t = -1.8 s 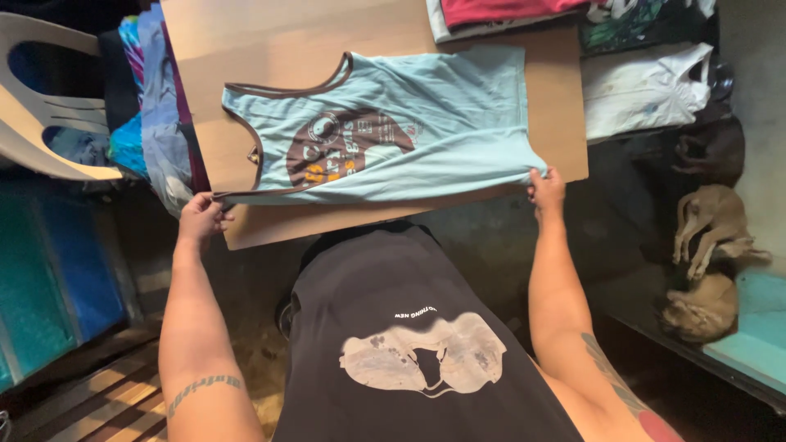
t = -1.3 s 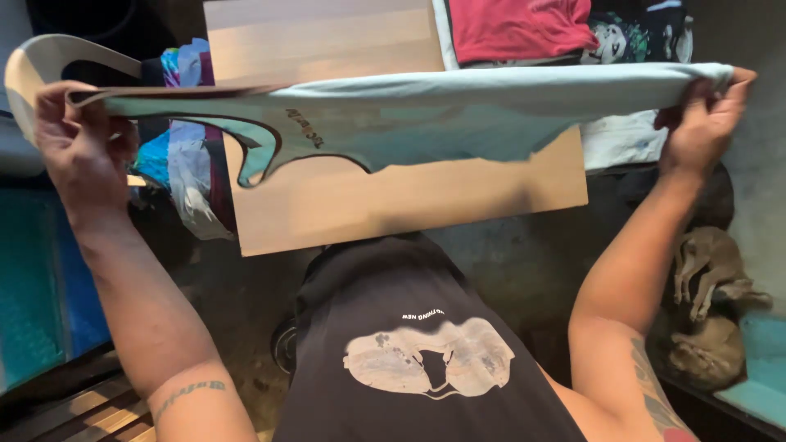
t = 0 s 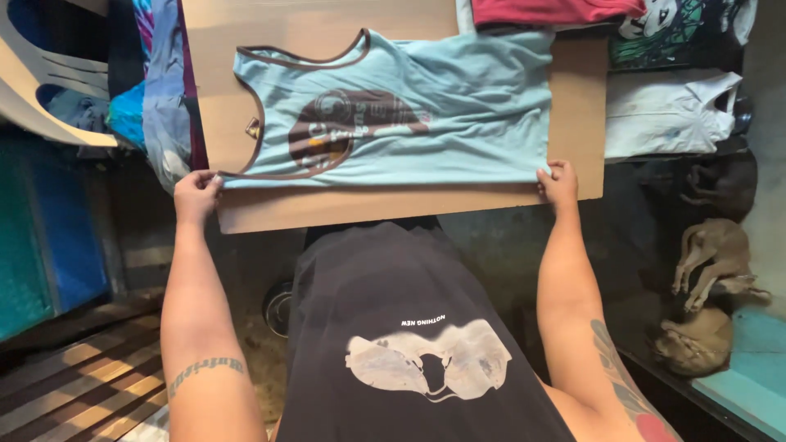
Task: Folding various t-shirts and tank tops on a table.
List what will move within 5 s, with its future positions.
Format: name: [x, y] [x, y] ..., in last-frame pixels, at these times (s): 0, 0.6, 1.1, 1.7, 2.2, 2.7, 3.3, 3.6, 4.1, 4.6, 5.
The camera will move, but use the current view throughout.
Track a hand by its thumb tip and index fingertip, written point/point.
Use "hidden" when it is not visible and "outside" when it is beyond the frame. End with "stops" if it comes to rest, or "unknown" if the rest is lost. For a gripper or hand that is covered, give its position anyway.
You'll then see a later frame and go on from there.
light blue tank top with brown trim: [395, 113] [390, 125] [390, 119] [391, 130] [409, 118] [395, 140] [403, 128] [410, 131] [422, 136] [386, 142] [390, 150]
left hand: [221, 178]/[219, 175] [346, 160]/[342, 151] [352, 140]/[346, 132] [368, 44]/[361, 32] [366, 32]/[367, 21] [318, 115]/[318, 99] [277, 64]/[275, 57] [265, 83]/[269, 83] [299, 130]/[306, 120] [351, 144]/[355, 139] [349, 161]/[355, 137]
right hand: [536, 171]/[548, 164] [523, 179]/[535, 178] [537, 174]/[547, 167] [529, 66]/[542, 59] [572, 55]/[588, 39] [504, 143]/[510, 129] [376, 136]/[378, 126] [394, 136]/[391, 127] [485, 147]/[487, 138] [521, 144]/[524, 140] [515, 158]/[538, 147]

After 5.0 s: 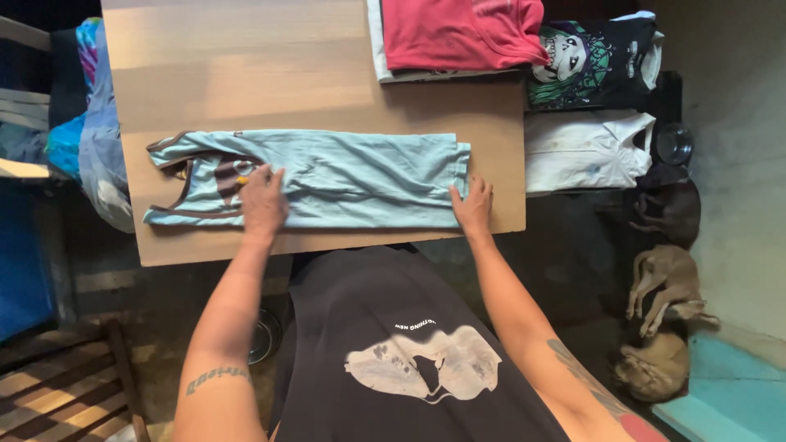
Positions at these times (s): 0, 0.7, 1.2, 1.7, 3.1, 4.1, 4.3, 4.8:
light blue tank top with brown trim: [319, 180] [260, 177] [172, 173] [213, 174] [480, 6] outside [466, 10] [424, 142]
stack of folded red and white shirts: [457, 34] [457, 34] [457, 34] [457, 34] [457, 34] [461, 25] [455, 48] [412, 165]
left hand: [277, 193]/[282, 168] [314, 184]/[313, 162] [163, 164]/[185, 158] [192, 192]/[176, 167] [413, 29]/outside [415, 48]/[403, 39] [423, 75]/[407, 52] [361, 183]/[361, 156]
right hand: [450, 187]/[472, 175] [381, 172]/[392, 148] [188, 188]/[209, 166] [316, 192]/[339, 178] [520, 60]/[521, 46] [446, 111]/[444, 108] [441, 104]/[426, 98] [490, 160]/[463, 151]

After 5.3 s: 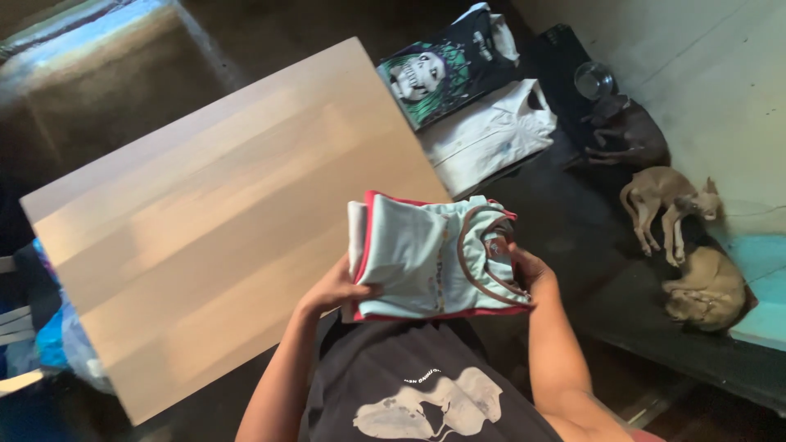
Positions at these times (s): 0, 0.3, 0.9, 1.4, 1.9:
light blue tank top with brown trim: [436, 260] [499, 190] [465, 127] [484, 118] [485, 142]
stack of folded red and white shirts: [430, 265] [487, 203] [460, 138] [480, 126] [489, 147]
left hand: [379, 290]/[376, 247] [430, 227]/[425, 193] [406, 163]/[393, 173] [443, 178]/[420, 169] [364, 277]/[355, 268]
right hand: [506, 245]/[490, 243] [536, 193]/[533, 184] [503, 114]/[500, 108] [511, 112]/[517, 98] [361, 285]/[343, 274]

